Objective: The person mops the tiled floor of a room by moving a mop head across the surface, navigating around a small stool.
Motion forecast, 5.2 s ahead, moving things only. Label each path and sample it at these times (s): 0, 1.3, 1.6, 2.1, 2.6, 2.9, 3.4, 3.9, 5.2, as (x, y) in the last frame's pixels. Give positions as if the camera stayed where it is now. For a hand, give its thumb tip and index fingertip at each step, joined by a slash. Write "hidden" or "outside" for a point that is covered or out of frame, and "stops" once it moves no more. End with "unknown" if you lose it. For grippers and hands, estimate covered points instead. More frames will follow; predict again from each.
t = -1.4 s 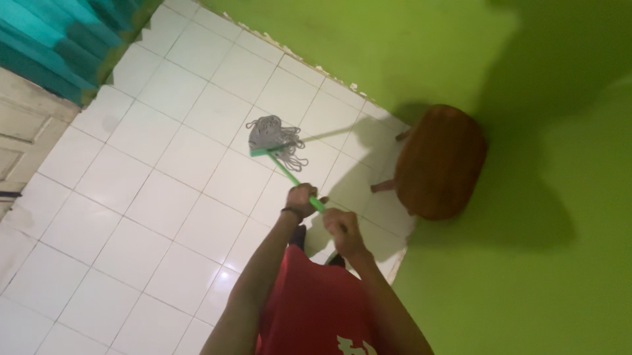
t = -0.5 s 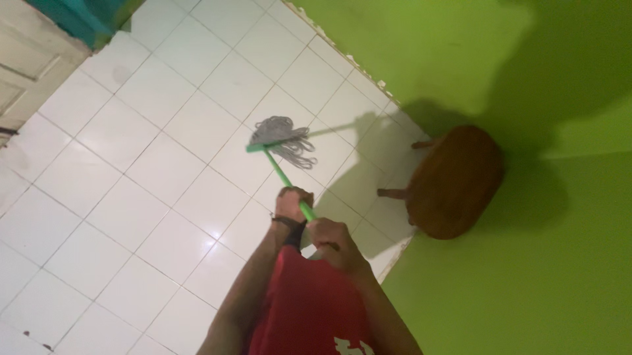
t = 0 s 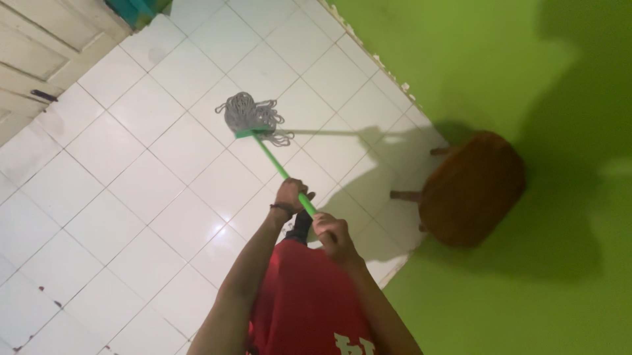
green-handled string mop: (265, 147) (257, 135) (246, 121) (259, 120) (316, 150) (313, 149) (258, 122) (255, 122) (243, 165)
left hand: (312, 196)/(302, 198) (290, 186)/(285, 185) (276, 175)/(274, 169) (295, 176)/(292, 170) (343, 190)/(337, 190) (333, 194)/(326, 195) (285, 172)/(277, 171) (292, 174)/(283, 168) (276, 203)/(273, 209)
right hand: (323, 232)/(323, 236) (283, 220)/(286, 225) (269, 205)/(272, 207) (287, 193)/(288, 195) (331, 204)/(331, 211) (321, 222)/(326, 232) (280, 200)/(287, 202) (284, 200)/(288, 201) (259, 246)/(266, 250)

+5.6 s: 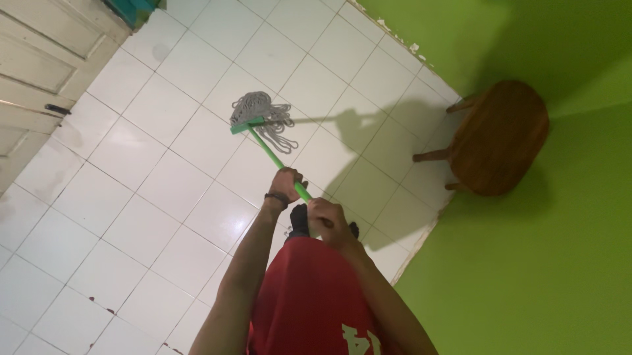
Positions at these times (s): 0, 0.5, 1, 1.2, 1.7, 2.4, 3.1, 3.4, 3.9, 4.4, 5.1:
green-handled string mop: (260, 140) (309, 162) (312, 174) (284, 167) (251, 142) (341, 171) (338, 154) (311, 125) (344, 144) (372, 166) (374, 118)
left hand: (305, 182)/(298, 185) (350, 203)/(339, 204) (347, 220)/(340, 220) (320, 220)/(317, 218) (292, 199)/(281, 198) (374, 215)/(364, 215) (358, 204)/(357, 202) (341, 181)/(334, 179) (375, 196)/(364, 195) (386, 209)/(380, 209) (374, 184)/(366, 178)
right hand: (312, 218)/(317, 220) (351, 230)/(351, 238) (343, 263)/(354, 265) (321, 261)/(331, 261) (295, 241)/(302, 241) (372, 240)/(378, 240) (368, 237)/(377, 239) (349, 213)/(351, 215) (375, 224)/(374, 228) (390, 234)/(391, 239) (377, 211)/(377, 211)

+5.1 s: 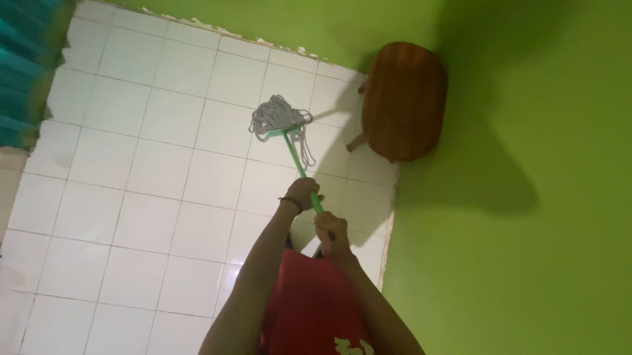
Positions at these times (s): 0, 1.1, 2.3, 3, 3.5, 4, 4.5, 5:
green-handled string mop: (289, 143) (271, 151) (249, 177) (243, 186) (318, 195) (315, 190) (292, 168) (348, 181)
left hand: (320, 198)/(312, 196) (297, 188)/(293, 190) (302, 211)/(299, 215) (299, 210)/(288, 217) (355, 221)/(342, 225) (343, 227)/(335, 230) (328, 211)/(320, 214) (368, 230)/(358, 230)
right hand: (319, 228)/(320, 228) (287, 219)/(296, 222) (311, 238)/(318, 243) (288, 239)/(291, 240) (334, 235)/(338, 247) (334, 257)/(344, 264) (331, 243)/(334, 248) (361, 251)/(363, 256)

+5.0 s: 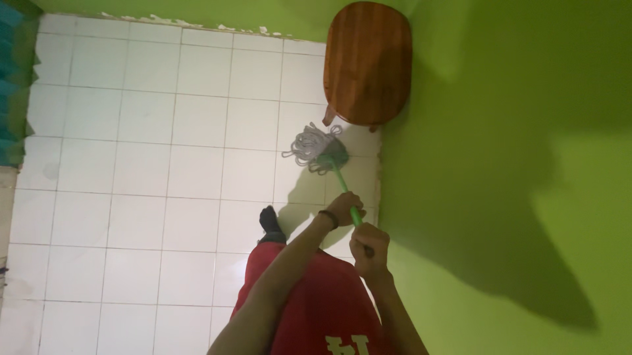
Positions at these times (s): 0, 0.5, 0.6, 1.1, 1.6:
green-handled string mop: (335, 167) (298, 174) (281, 177) (208, 205) (185, 216)
left hand: (365, 212)/(355, 213) (337, 216)/(334, 216) (324, 218)/(322, 220) (269, 230)/(270, 230) (259, 236)/(249, 242)
right hand: (354, 237)/(357, 242) (337, 246)/(344, 250) (322, 248)/(330, 253) (272, 259)/(280, 261) (257, 270)/(260, 271)

